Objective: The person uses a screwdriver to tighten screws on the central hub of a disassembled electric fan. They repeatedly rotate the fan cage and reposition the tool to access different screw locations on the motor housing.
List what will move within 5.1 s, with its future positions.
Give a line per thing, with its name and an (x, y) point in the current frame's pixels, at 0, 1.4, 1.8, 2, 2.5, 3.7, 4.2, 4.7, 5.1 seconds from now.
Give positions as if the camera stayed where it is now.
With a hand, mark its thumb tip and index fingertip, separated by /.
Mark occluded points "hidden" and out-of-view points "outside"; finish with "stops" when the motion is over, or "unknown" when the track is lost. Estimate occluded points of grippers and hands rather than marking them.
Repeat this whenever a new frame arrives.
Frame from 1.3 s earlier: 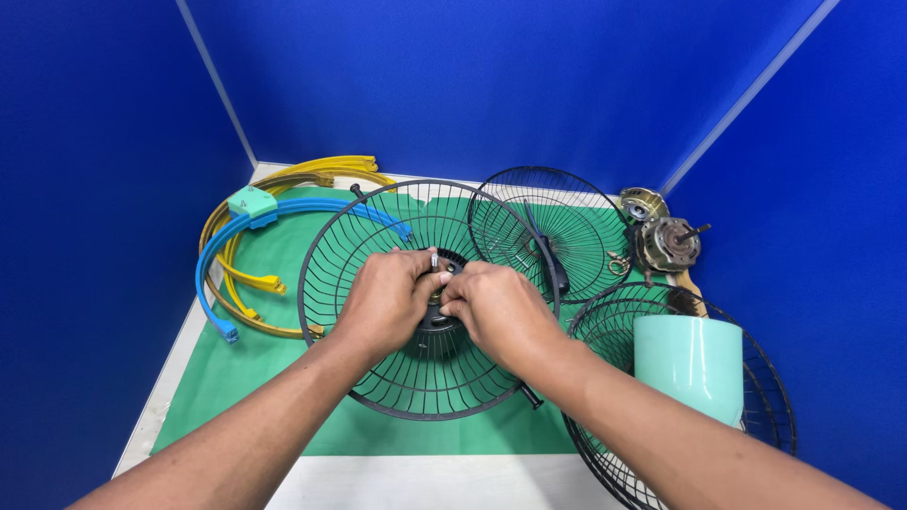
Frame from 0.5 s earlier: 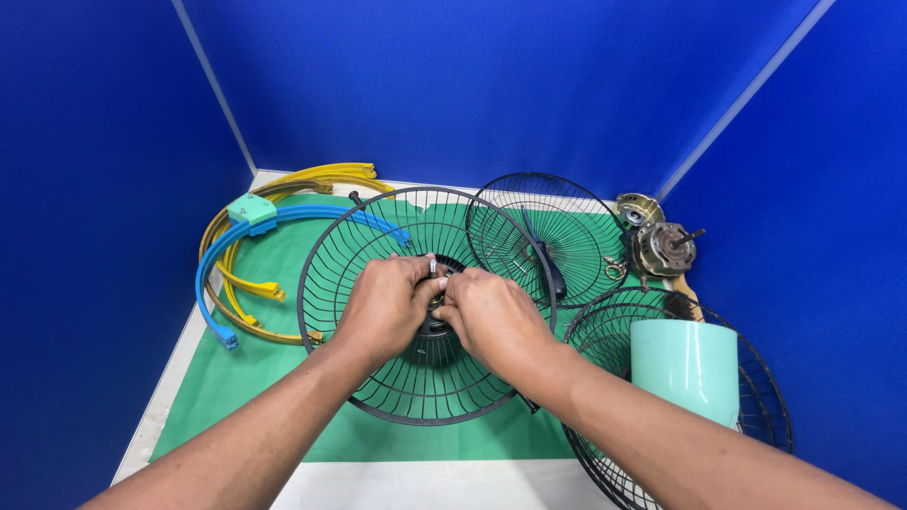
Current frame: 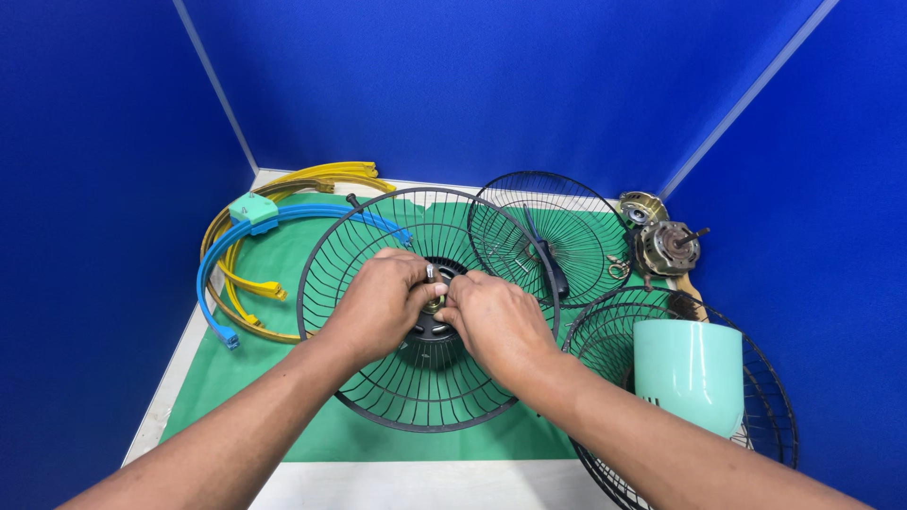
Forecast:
right hand: (444, 314)/(460, 303) (450, 317)/(459, 307) (457, 316)/(458, 306) (452, 306)/(465, 300) (451, 305)/(461, 297) (469, 304)/(454, 286) (456, 303)/(462, 296) stops

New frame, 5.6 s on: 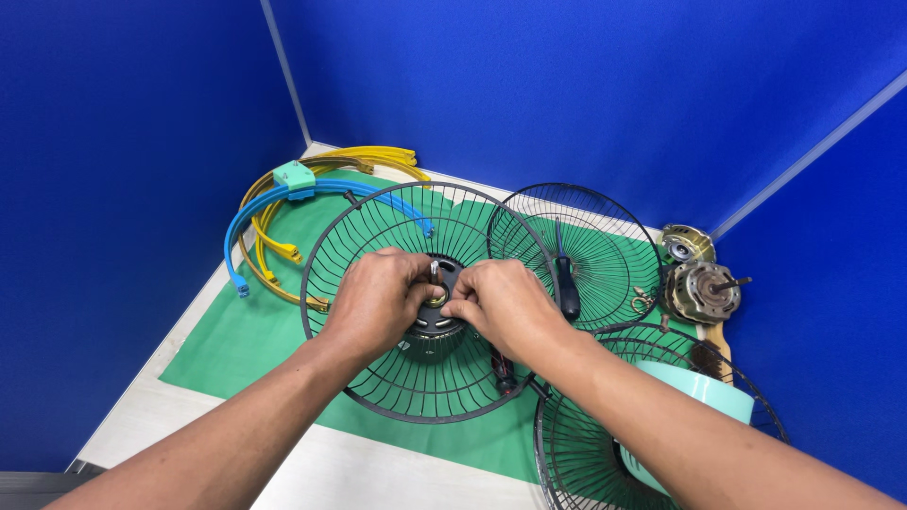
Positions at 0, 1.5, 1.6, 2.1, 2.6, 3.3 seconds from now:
right hand: (450, 313)/(464, 307) (449, 317)/(452, 299) (451, 310)/(452, 297) stops

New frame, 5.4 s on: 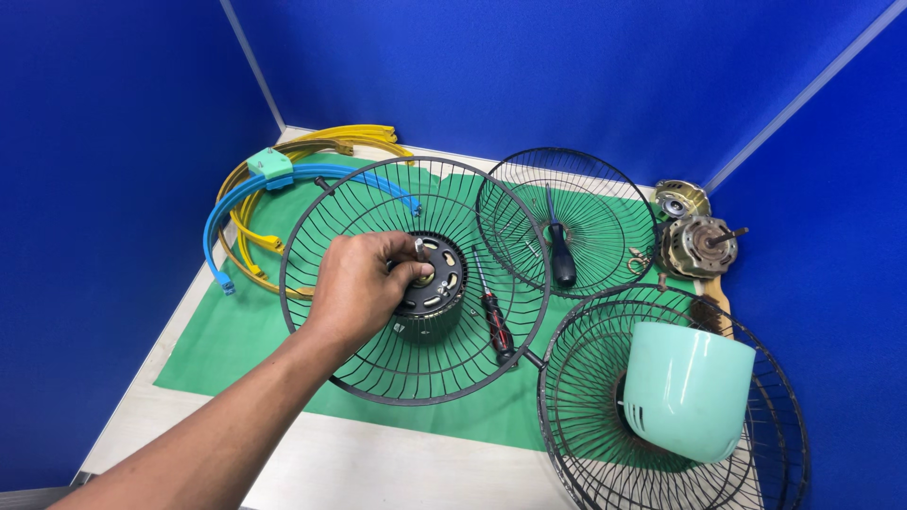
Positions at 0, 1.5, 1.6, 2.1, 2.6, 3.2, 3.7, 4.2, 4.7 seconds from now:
right hand: (557, 24)/(547, 26) (426, 290)/(440, 283) (424, 290)/(448, 287) (422, 295)/(436, 273) (419, 290)/(433, 281) (419, 295)/(449, 291) (418, 290)/(438, 284) (426, 287)/(442, 285) (429, 284)/(448, 282)

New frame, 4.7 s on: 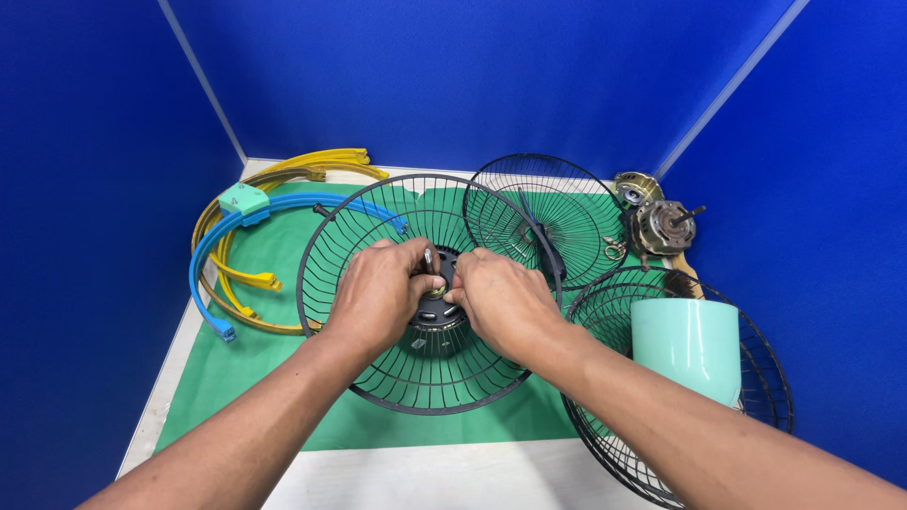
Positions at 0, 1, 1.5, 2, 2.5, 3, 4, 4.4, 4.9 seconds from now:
red and black screwdriver: (522, 356) (522, 356) (522, 356) (504, 331) (533, 279) (632, 131) (506, 207) (487, 210) (487, 213)
right hand: (452, 294)/(469, 290) (445, 298)/(456, 280) (550, 241)/(547, 235) (505, 351)/(484, 324) (543, 291)/(544, 269) (646, 126)/(674, 103) (514, 187)/(519, 124) (500, 190)/(483, 120) (483, 194)/(480, 135)

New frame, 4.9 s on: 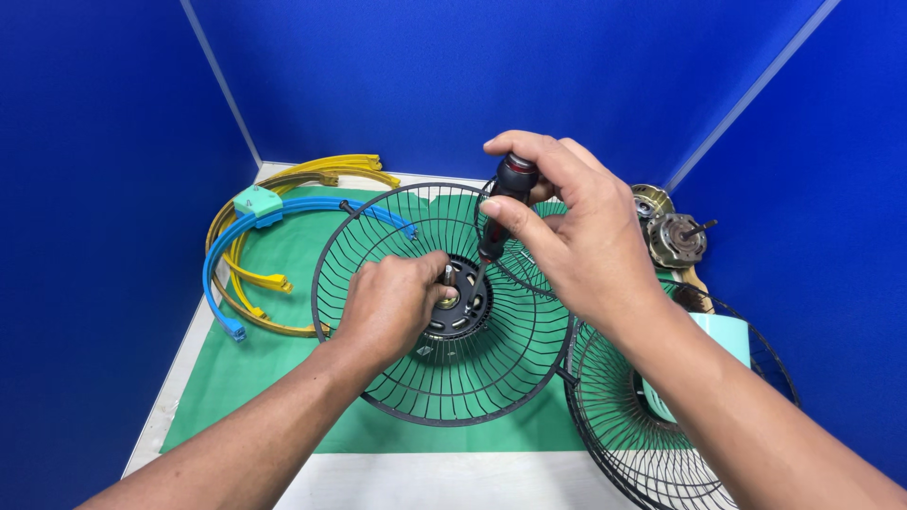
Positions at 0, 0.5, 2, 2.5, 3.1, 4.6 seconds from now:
red and black screwdriver: (497, 227) (508, 221) (526, 223) (530, 230) (522, 226) (448, 243)
left hand: (453, 289)/(438, 280) (450, 284)/(437, 281) (447, 281)/(436, 281) (446, 281)/(434, 282) (448, 284)/(439, 283) (448, 304)/(460, 279)
right hand: (493, 205)/(492, 146) (512, 202)/(510, 130) (525, 208)/(539, 139) (522, 218)/(539, 145) (519, 215)/(541, 138) (444, 273)/(453, 264)

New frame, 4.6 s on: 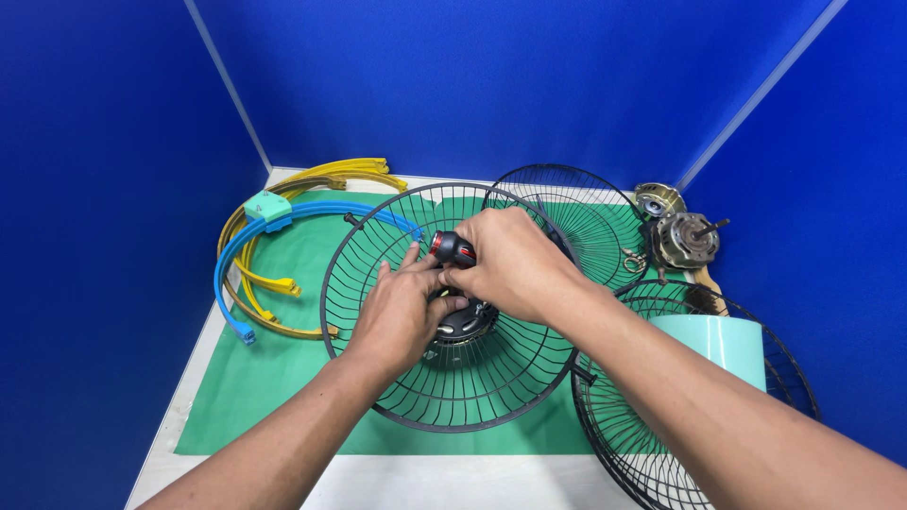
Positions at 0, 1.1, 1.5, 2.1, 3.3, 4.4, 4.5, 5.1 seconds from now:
red and black screwdriver: (455, 252) (561, 306) (559, 324) (557, 261) (530, 227) stops
left hand: (457, 308)/(468, 282) (458, 307)/(457, 292) (456, 299)/(451, 282) (458, 294)/(453, 276) stops
right hand: (452, 279)/(461, 270) (508, 261)/(504, 272) (494, 291)/(495, 305) (541, 213)/(529, 210) (535, 201)/(536, 130) (541, 205)/(537, 119) (527, 208)/(527, 130) (535, 211)/(537, 140)

